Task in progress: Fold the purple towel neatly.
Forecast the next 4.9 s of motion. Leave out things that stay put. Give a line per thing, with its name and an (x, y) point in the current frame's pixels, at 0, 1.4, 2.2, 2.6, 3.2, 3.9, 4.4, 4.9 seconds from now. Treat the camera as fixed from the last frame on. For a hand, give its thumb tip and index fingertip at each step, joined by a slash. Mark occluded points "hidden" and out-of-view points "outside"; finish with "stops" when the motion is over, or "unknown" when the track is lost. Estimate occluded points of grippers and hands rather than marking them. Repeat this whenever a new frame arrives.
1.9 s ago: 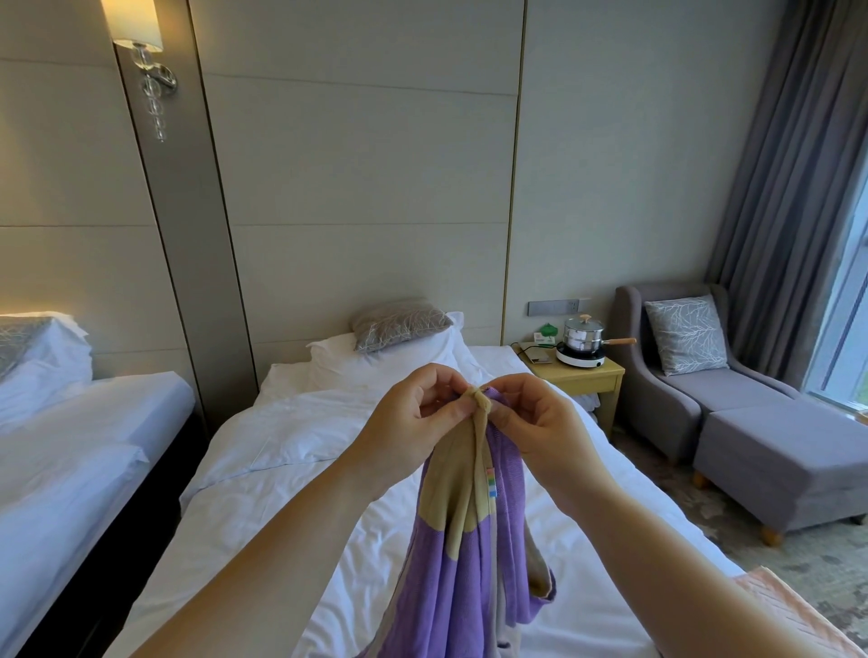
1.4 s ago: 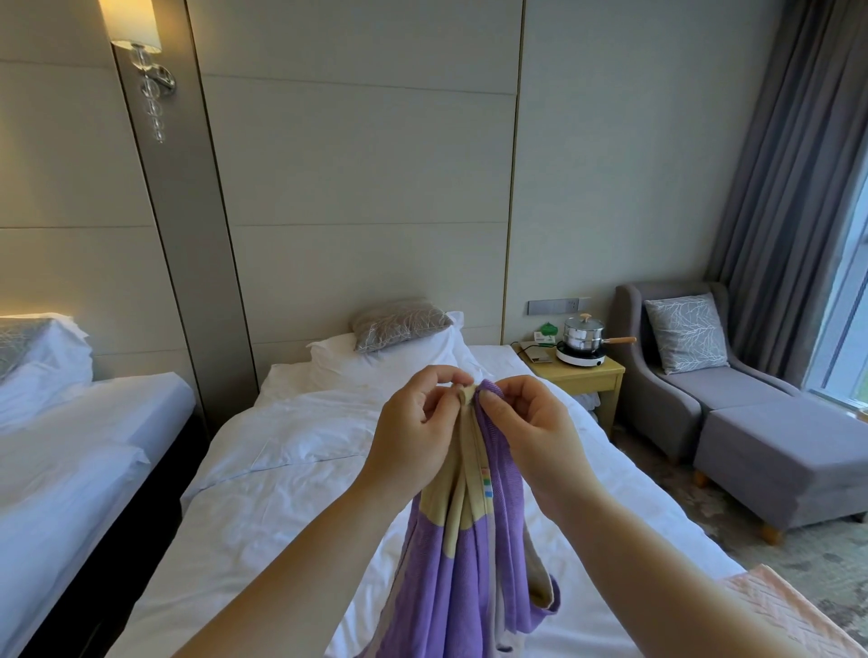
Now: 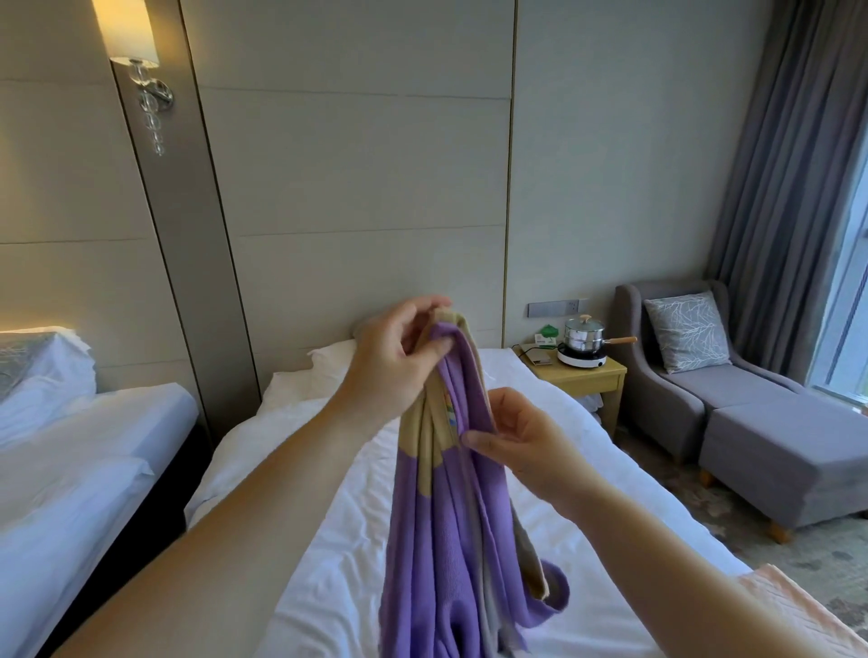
purple and tan towel: (454, 522) (434, 496) (439, 495) (425, 518) (391, 438) (420, 448) (438, 656) outside
left hand: (447, 337)/(451, 303) (318, 322)/(350, 320) (422, 385)/(407, 390) (261, 297)/(250, 342) (193, 243)/(179, 291) (276, 297)/(245, 328) (317, 603)/(316, 604) outside
right hand: (463, 438)/(466, 415) (461, 348)/(498, 332) (500, 368)/(533, 385) (580, 411)/(606, 397) (611, 309)/(593, 318) (564, 325)/(569, 316) (545, 568)/(558, 564) outside

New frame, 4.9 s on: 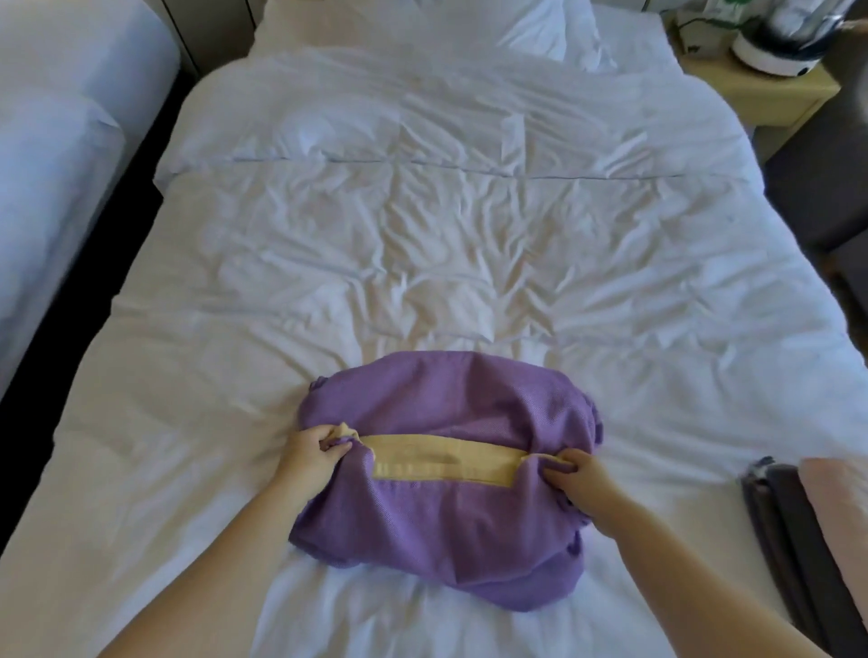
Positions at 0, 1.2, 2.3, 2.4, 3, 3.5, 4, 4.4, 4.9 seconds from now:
purple and tan towel: (448, 491) (445, 249) (422, 575) (425, 618) outside (438, 648) outside (436, 565) (447, 503)
left hand: (346, 448)/(355, 442) (282, 399)/(293, 386) outside outside outside outside outside (265, 610)/(244, 586) (314, 391)/(293, 367)
right hand: (543, 472)/(557, 483) (593, 407)/(578, 400) outside outside outside outside outside (407, 653)/(418, 582) (400, 460)/(414, 415)

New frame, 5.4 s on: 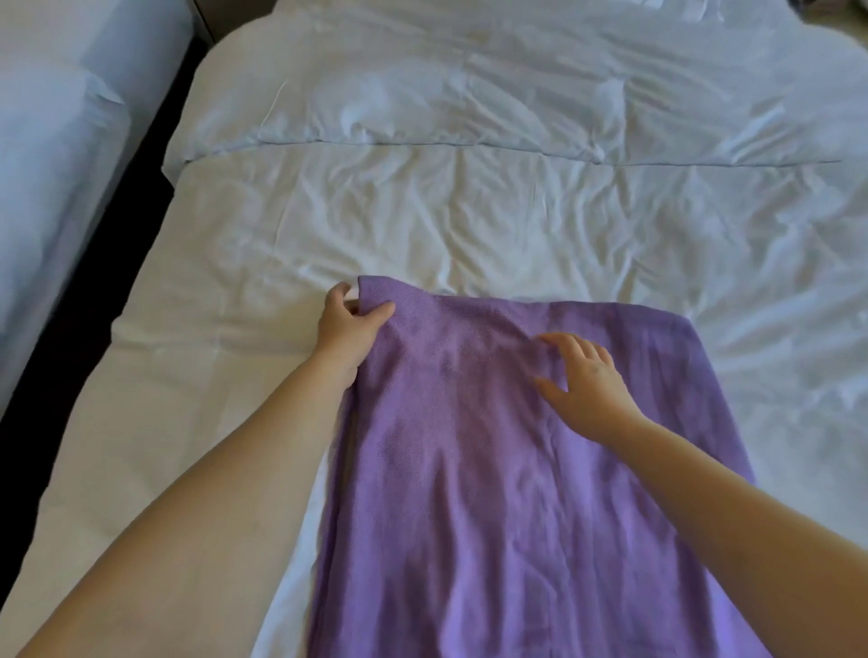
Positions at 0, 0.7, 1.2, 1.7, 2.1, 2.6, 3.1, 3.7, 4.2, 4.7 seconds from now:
purple and tan towel: (536, 495) (527, 489) (531, 496) (531, 493) (538, 481) (526, 486) (534, 473) (521, 477) (545, 470) (535, 469)
left hand: (390, 302)/(358, 284) (407, 363)/(402, 343) (368, 324)/(360, 312) (384, 353)/(370, 356) (341, 320)/(353, 305) (552, 332)/(554, 296) (575, 286)/(567, 289) (587, 441)/(573, 373) (453, 350)/(414, 377) (361, 324)/(351, 287)
right hand: (536, 379)/(543, 336) (469, 377)/(464, 357) (462, 403)/(471, 418) (519, 348)/(510, 332) (548, 331)/(565, 322) (669, 416)/(672, 395) (715, 306)/(701, 306) (704, 305)/(683, 308) (560, 333)/(538, 287) (404, 330)/(397, 313)

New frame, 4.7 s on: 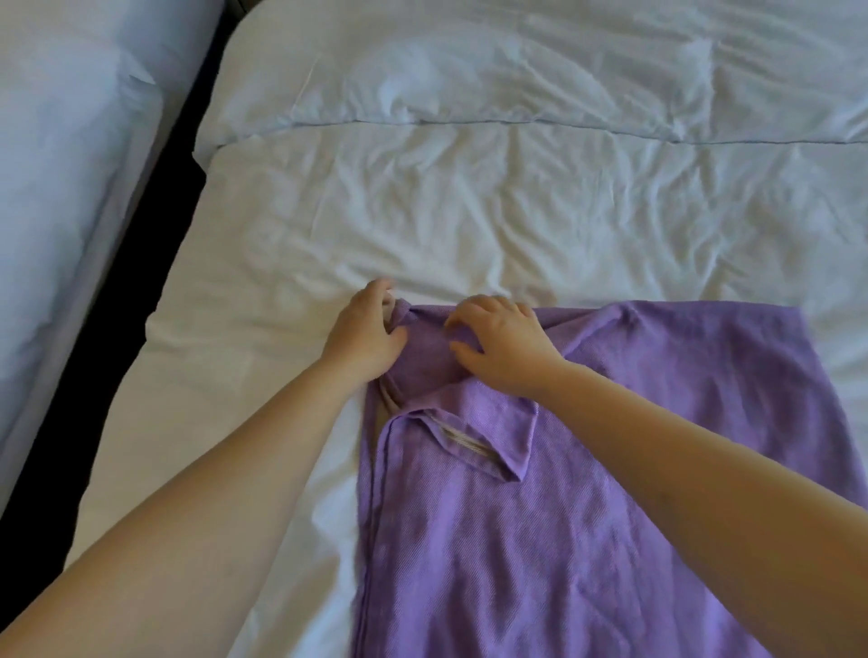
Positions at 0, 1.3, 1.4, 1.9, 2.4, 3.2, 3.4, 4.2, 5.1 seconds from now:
purple and tan towel: (597, 502) (611, 494) (613, 502) (617, 503) (611, 514) (624, 535) (625, 535) (628, 561) outside
left hand: (402, 331)/(391, 289) (411, 357)/(414, 348) (418, 388)/(419, 382) (376, 407)/(378, 395) (396, 436)/(375, 441) (368, 499)/(360, 482) (377, 499)/(376, 483) (361, 584)/(380, 632) outside
right hand: (452, 342)/(444, 321) (465, 352)/(476, 348) (460, 406)/(490, 394) (503, 314)/(481, 314) (406, 351)/(404, 345) (374, 488)/(411, 496) (391, 484)/(418, 498) (394, 540)/(396, 519) outside

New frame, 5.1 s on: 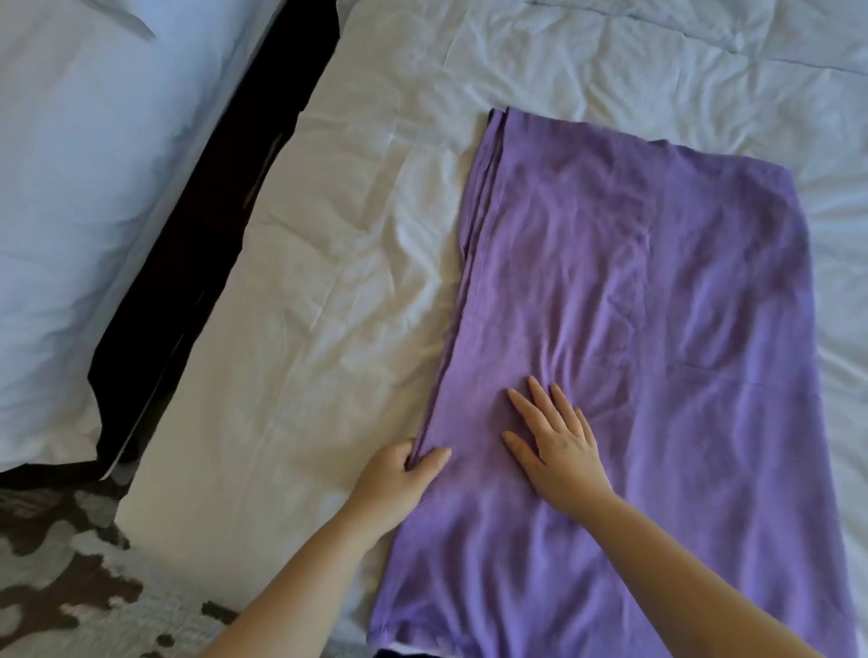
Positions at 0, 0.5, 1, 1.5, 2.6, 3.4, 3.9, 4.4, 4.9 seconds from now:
purple and tan towel: (631, 387) (617, 385) (601, 376) (598, 374) (587, 384) stops
left hand: (447, 449)/(440, 462) (403, 559)/(390, 568) (411, 617)/(396, 609) (407, 632)/(403, 626) (560, 635)/(556, 577) (498, 466)/(477, 413) (517, 368)/(505, 329) (535, 287)/(519, 254) (581, 213)/(571, 181)
right hand: (507, 432)/(511, 388) (556, 569)/(556, 513) outside outside (675, 654)/(695, 600) (714, 520)/(743, 484) (702, 420)/(730, 391) (714, 335)/(736, 310) (733, 250)/(750, 226)

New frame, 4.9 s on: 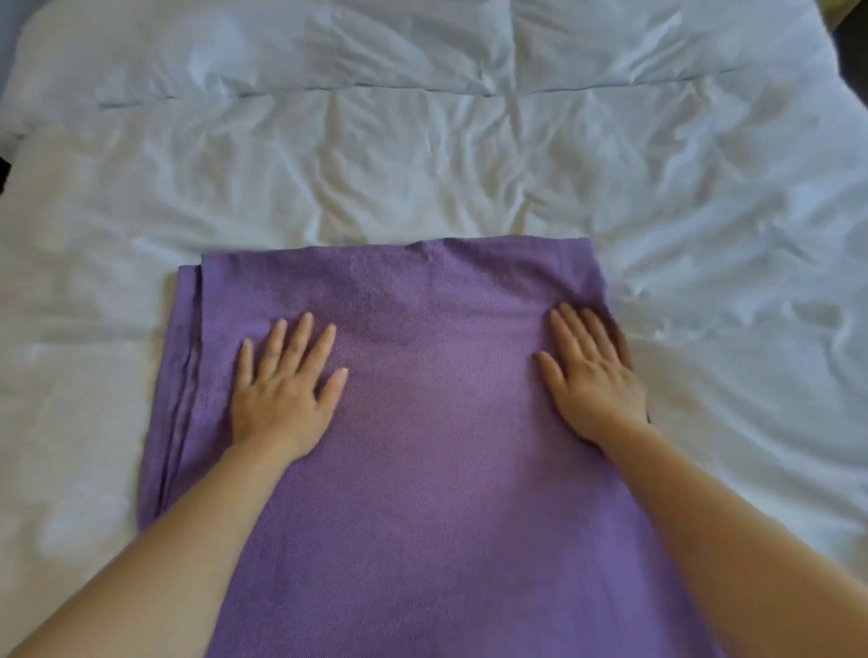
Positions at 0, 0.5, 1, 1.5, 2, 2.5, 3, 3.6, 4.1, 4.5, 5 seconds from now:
purple and tan towel: (420, 475) (421, 407) (422, 395) (422, 413) (407, 411) (408, 395) (406, 428) (416, 495) (432, 575) (443, 646) outside
left hand: (339, 369)/(324, 323) (362, 241)/(364, 240) (364, 246)/(349, 259) (248, 268)/(234, 275) (215, 254)/(203, 261) (208, 251)/(206, 263) (217, 349)/(174, 376) (182, 445)/(134, 500) (150, 607)/(154, 633) outside outside
right hand: (544, 353)/(557, 311) (533, 234)/(534, 235) (572, 228)/(596, 239) (551, 229)/(551, 233) (401, 246)/(404, 247) (307, 247)/(314, 242) (275, 304)/(276, 290) (274, 503)/(284, 444) outside/(295, 630) outside outside

